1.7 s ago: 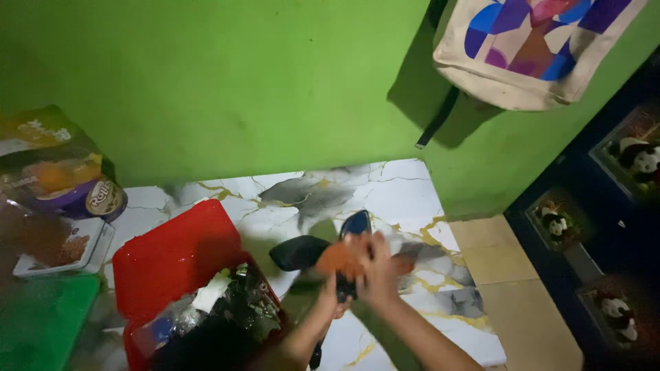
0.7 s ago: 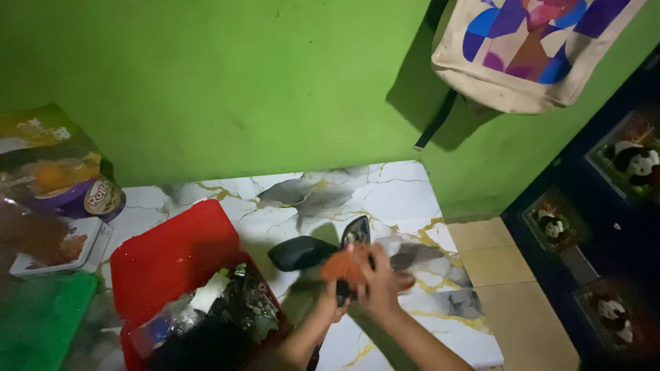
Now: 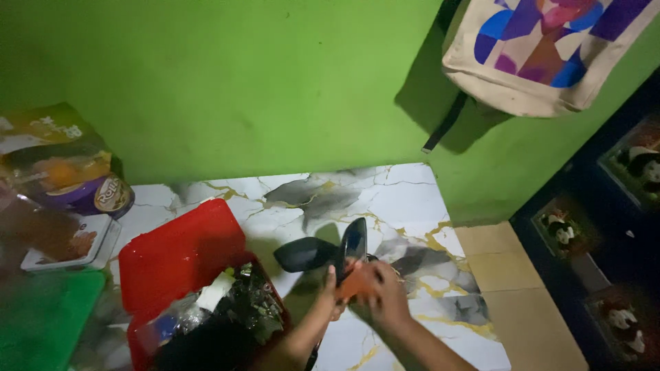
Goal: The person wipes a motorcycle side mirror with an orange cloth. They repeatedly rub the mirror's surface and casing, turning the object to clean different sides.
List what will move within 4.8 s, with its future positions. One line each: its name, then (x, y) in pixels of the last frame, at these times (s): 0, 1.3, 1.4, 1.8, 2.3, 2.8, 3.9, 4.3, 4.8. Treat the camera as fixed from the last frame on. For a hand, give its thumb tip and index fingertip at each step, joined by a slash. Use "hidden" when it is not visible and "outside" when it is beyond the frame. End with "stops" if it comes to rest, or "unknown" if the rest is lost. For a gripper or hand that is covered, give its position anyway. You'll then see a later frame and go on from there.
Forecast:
black motorcycle side mirror: (352, 255) (357, 259) (353, 249) (357, 258) (358, 258) (343, 246) (318, 229) (296, 227) (284, 231)
orange cloth: (359, 282) (359, 256) (343, 284) (366, 252) (376, 233) (377, 249) (352, 273) (348, 283) (379, 290)
left hand: (329, 268)/(350, 278) (337, 273)/(351, 294) (333, 271)/(345, 284) (342, 281)/(345, 279) (344, 273)/(343, 264) (355, 282)/(332, 252) (340, 251)/(314, 238) (321, 241)/(326, 256) (298, 236)/(303, 250)
right hand: (364, 288)/(362, 260) (374, 274)/(365, 237) (365, 291)/(350, 258) (370, 268)/(369, 234) (374, 246)/(381, 226) (356, 264)/(369, 229) (337, 285)/(344, 253) (359, 292)/(352, 267) (377, 274)/(369, 272)

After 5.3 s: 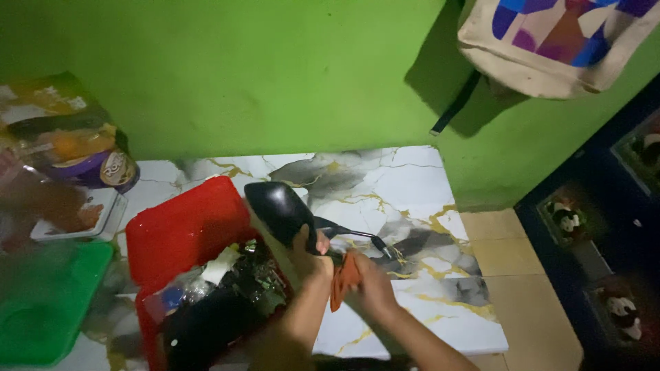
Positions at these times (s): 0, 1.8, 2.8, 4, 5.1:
black motorcycle side mirror: (280, 212) (316, 200) (340, 213) (355, 231) (370, 253)
orange cloth: (345, 277) (390, 253) (392, 254) (423, 243) (394, 221)
left hand: (304, 228)/(311, 247) (319, 219)/(336, 227) (353, 224)/(345, 227) (335, 236)/(358, 248) (354, 250)/(373, 270)
right hand: (353, 280)/(347, 252) (389, 260)/(381, 267) (370, 247)/(379, 239) (402, 248)/(423, 208) (388, 235)/(393, 227)

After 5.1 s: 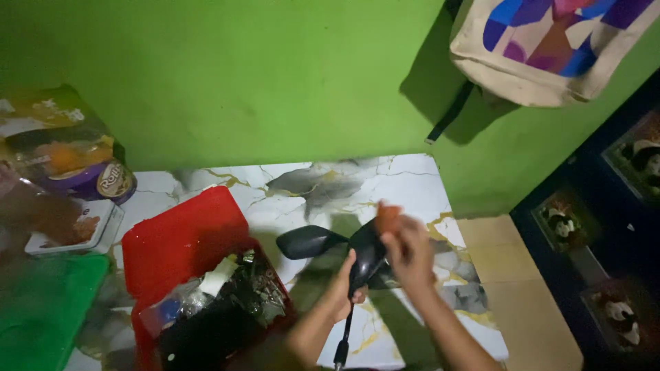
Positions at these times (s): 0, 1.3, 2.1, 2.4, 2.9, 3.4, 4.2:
black motorcycle side mirror: (366, 254) (362, 257) (375, 237) (371, 248) (366, 253) stops
orange cloth: (389, 222) (370, 226) (355, 247) (410, 209) (386, 218) (349, 247) (404, 212)
left hand: (350, 251)/(369, 271) (343, 249)/(343, 243) (340, 258)/(346, 254) (337, 246)/(348, 256) (340, 250)/(350, 252) (345, 270)/(342, 254) (342, 286)/(343, 251)
right hand: (383, 235)/(388, 228) (368, 233)/(374, 226) (357, 252)/(356, 241) (411, 209)/(415, 208) (388, 228)/(394, 218) (352, 257)/(357, 243) (407, 216)/(407, 203)

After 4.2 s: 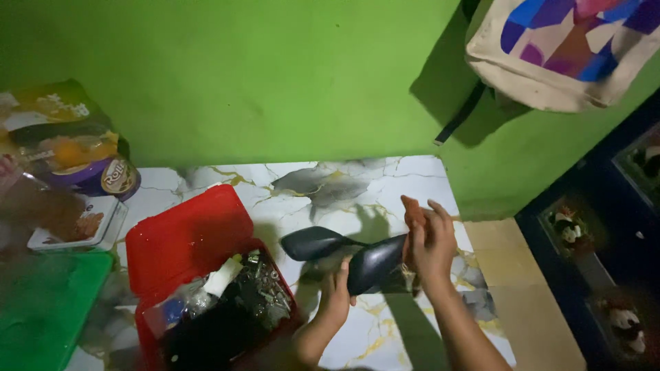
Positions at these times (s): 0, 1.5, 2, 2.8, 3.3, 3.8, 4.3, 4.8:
black motorcycle side mirror: (376, 263) (363, 254) (373, 245) (374, 260) (364, 275) (333, 224) (284, 219) (297, 224)
orange cloth: (414, 222) (372, 232) (356, 273) (405, 261) (370, 246) (378, 280) (360, 310) (392, 272)
left hand: (347, 294)/(349, 259) (333, 259)/(353, 247) (335, 255)/(357, 252) (342, 263)/(351, 285) (343, 271)/(349, 260) (323, 251)/(329, 254) (281, 244)/(304, 252) (312, 242)/(305, 228)
right hand: (416, 226)/(417, 213) (368, 245)/(369, 237) (371, 287)/(364, 276) (418, 223)/(414, 221) (364, 254)/(372, 251) (382, 250)/(371, 227) (351, 310)/(344, 294) (378, 281)/(374, 251)

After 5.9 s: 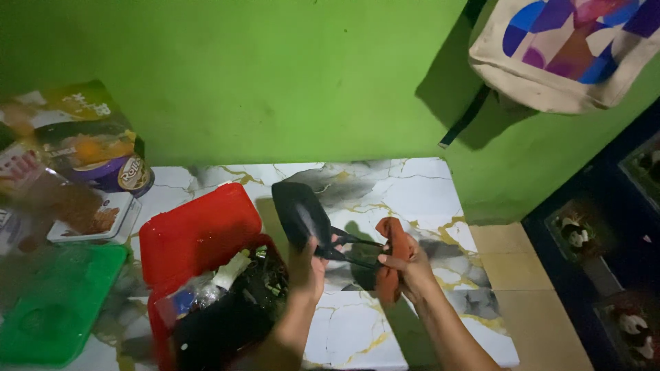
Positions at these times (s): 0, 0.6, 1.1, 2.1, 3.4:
black motorcycle side mirror: (301, 215) (300, 221) (343, 220) (375, 236) (321, 230)
orange cloth: (392, 257) (394, 259) (378, 231) (395, 238) (354, 261)
left hand: (314, 234)/(309, 227) (307, 240)/(318, 238) (332, 243)/(333, 242) (347, 242)/(353, 242) (298, 236)/(311, 247)
right hand: (378, 256)/(389, 236) (384, 263)/(391, 245) (370, 250)/(371, 228) (409, 222)/(390, 212) (357, 248)/(347, 231)

